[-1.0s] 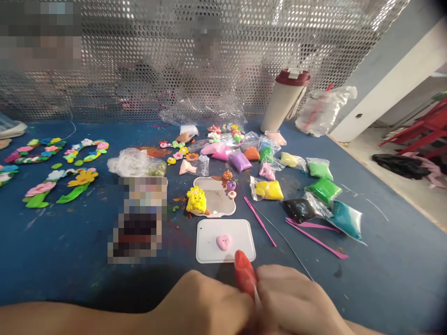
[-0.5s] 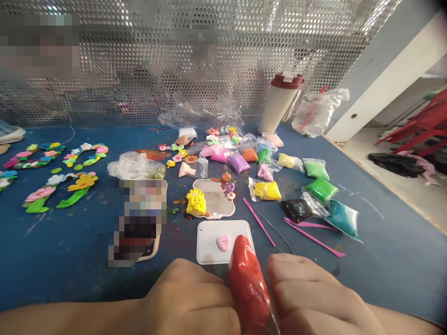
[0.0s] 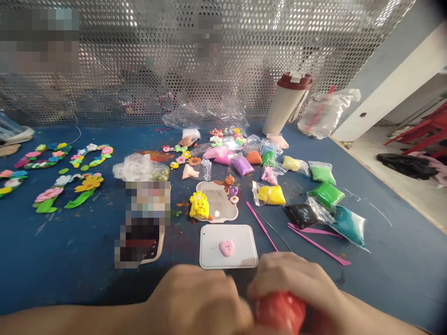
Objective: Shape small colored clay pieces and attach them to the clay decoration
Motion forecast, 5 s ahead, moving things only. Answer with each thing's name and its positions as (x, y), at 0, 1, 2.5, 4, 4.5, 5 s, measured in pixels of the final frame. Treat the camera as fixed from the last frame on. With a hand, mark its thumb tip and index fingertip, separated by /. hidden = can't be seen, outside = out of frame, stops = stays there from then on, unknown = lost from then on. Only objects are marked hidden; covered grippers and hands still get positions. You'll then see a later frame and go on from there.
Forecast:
bag of red clay: (278, 312) (259, 251) (260, 246) (266, 239) stops
left hand: (241, 317)/outside (230, 240)/(240, 256) (226, 238)/(237, 248) (220, 220)/(233, 227) (229, 228)/(220, 240) (221, 217)/(211, 244)
right hand: outside/(251, 300) (245, 268)/(249, 260) (248, 262)/(253, 258) (254, 252)/(258, 254) stops

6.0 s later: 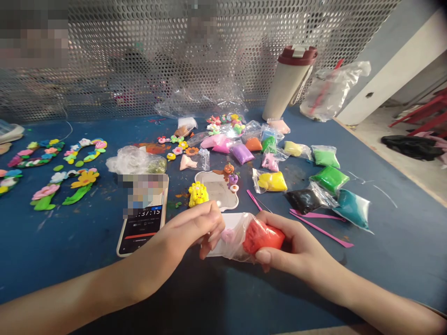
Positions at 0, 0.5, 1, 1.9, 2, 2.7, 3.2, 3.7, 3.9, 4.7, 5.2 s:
bag of red clay: (261, 237) (260, 237) (261, 238) (261, 237) (261, 236) (260, 236) (260, 235) (260, 235) (260, 234) (258, 240) (263, 222)
left hand: (220, 211)/(212, 245) (226, 210)/(221, 234) (233, 216)/(223, 239) (229, 212)/(235, 229) (230, 214)/(235, 230) (230, 217)/(233, 235) (234, 225)/(240, 244) (232, 225)/(239, 240) (235, 230)/(237, 249) (221, 242)/(238, 251) (227, 222)/(232, 243)
right hand: (249, 253)/(251, 248) (251, 254)/(252, 249) (252, 256)/(253, 249) (252, 252)/(253, 248) (251, 252)/(253, 248) (251, 251)/(252, 247) (249, 250)/(250, 246) (249, 250)/(251, 246) (249, 250)/(250, 246) (244, 253)/(247, 249) (254, 230)/(252, 226)

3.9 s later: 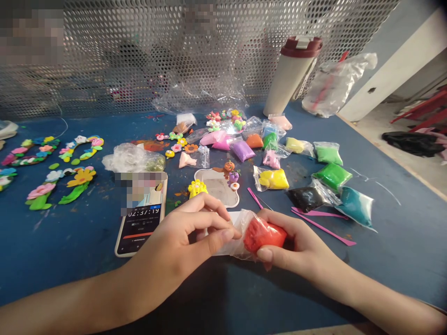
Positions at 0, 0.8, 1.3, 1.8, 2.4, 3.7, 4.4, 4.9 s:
bag of red clay: (262, 234) (260, 240) (266, 222) (258, 236) (249, 242) (252, 259) (258, 275) (304, 213)
left hand: (236, 231)/(238, 250) (221, 242)/(239, 251) (228, 222)/(233, 244) (229, 217)/(235, 236) (248, 245)/(250, 274) (249, 283)/(254, 307) (252, 301)/(260, 322) (210, 239)/(213, 252)
right hand: (251, 251)/(251, 246) (245, 254)/(248, 249) (256, 230)/(253, 226) (259, 219)/(249, 232) (259, 219)/(261, 229) (249, 232)/(255, 249) (255, 241)/(255, 256) (297, 186)/(308, 202)

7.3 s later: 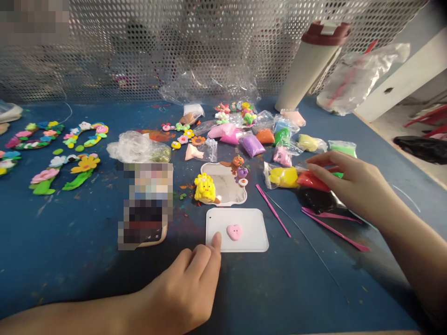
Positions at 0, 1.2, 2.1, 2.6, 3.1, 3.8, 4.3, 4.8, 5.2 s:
tiny red clay piece: hidden hidden (257, 227) (266, 228) (270, 223) (274, 217) hidden hidden hidden
left hand: (210, 265)/(222, 248) (213, 242)/(212, 255) (260, 219)/(248, 205) (258, 230)/(259, 236) (270, 238)/(264, 254) (263, 231)/(258, 246) (262, 236)/(259, 275) (259, 247)/(253, 275) (259, 252)/(251, 278)
right hand: (310, 167)/(308, 169) (308, 170)/(305, 170) (259, 229)/(261, 230) (270, 222)/(270, 235) (268, 222)/(263, 244) (268, 206)/(271, 225) (265, 210)/(263, 236) (263, 217)/(264, 235) (267, 216)/(273, 248)

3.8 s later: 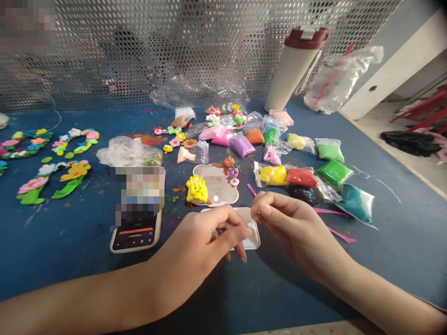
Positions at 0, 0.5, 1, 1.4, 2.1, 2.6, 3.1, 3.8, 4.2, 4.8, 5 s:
tiny red clay piece: (259, 214) hidden hidden hidden hidden (252, 217) (253, 216) (251, 217) (251, 218) hidden hidden
left hand: (250, 229)/(246, 243) (248, 233)/(247, 271) (247, 244)/(241, 272) (247, 249)/(240, 275) (244, 250)/(241, 274) (245, 252)/(239, 273) (248, 258)/(240, 280) (249, 264)/(243, 283) (250, 266)/(244, 288) stops
right hand: (253, 204)/(258, 222) (251, 208)/(250, 234) (249, 215)/(251, 233) (253, 214)/(260, 244) (247, 220)/(247, 234) (246, 220)/(251, 212) (249, 214)/(257, 221) (254, 203)/(245, 227) (247, 219)/(249, 227) (256, 206)/(244, 224) (250, 213)/(253, 234)

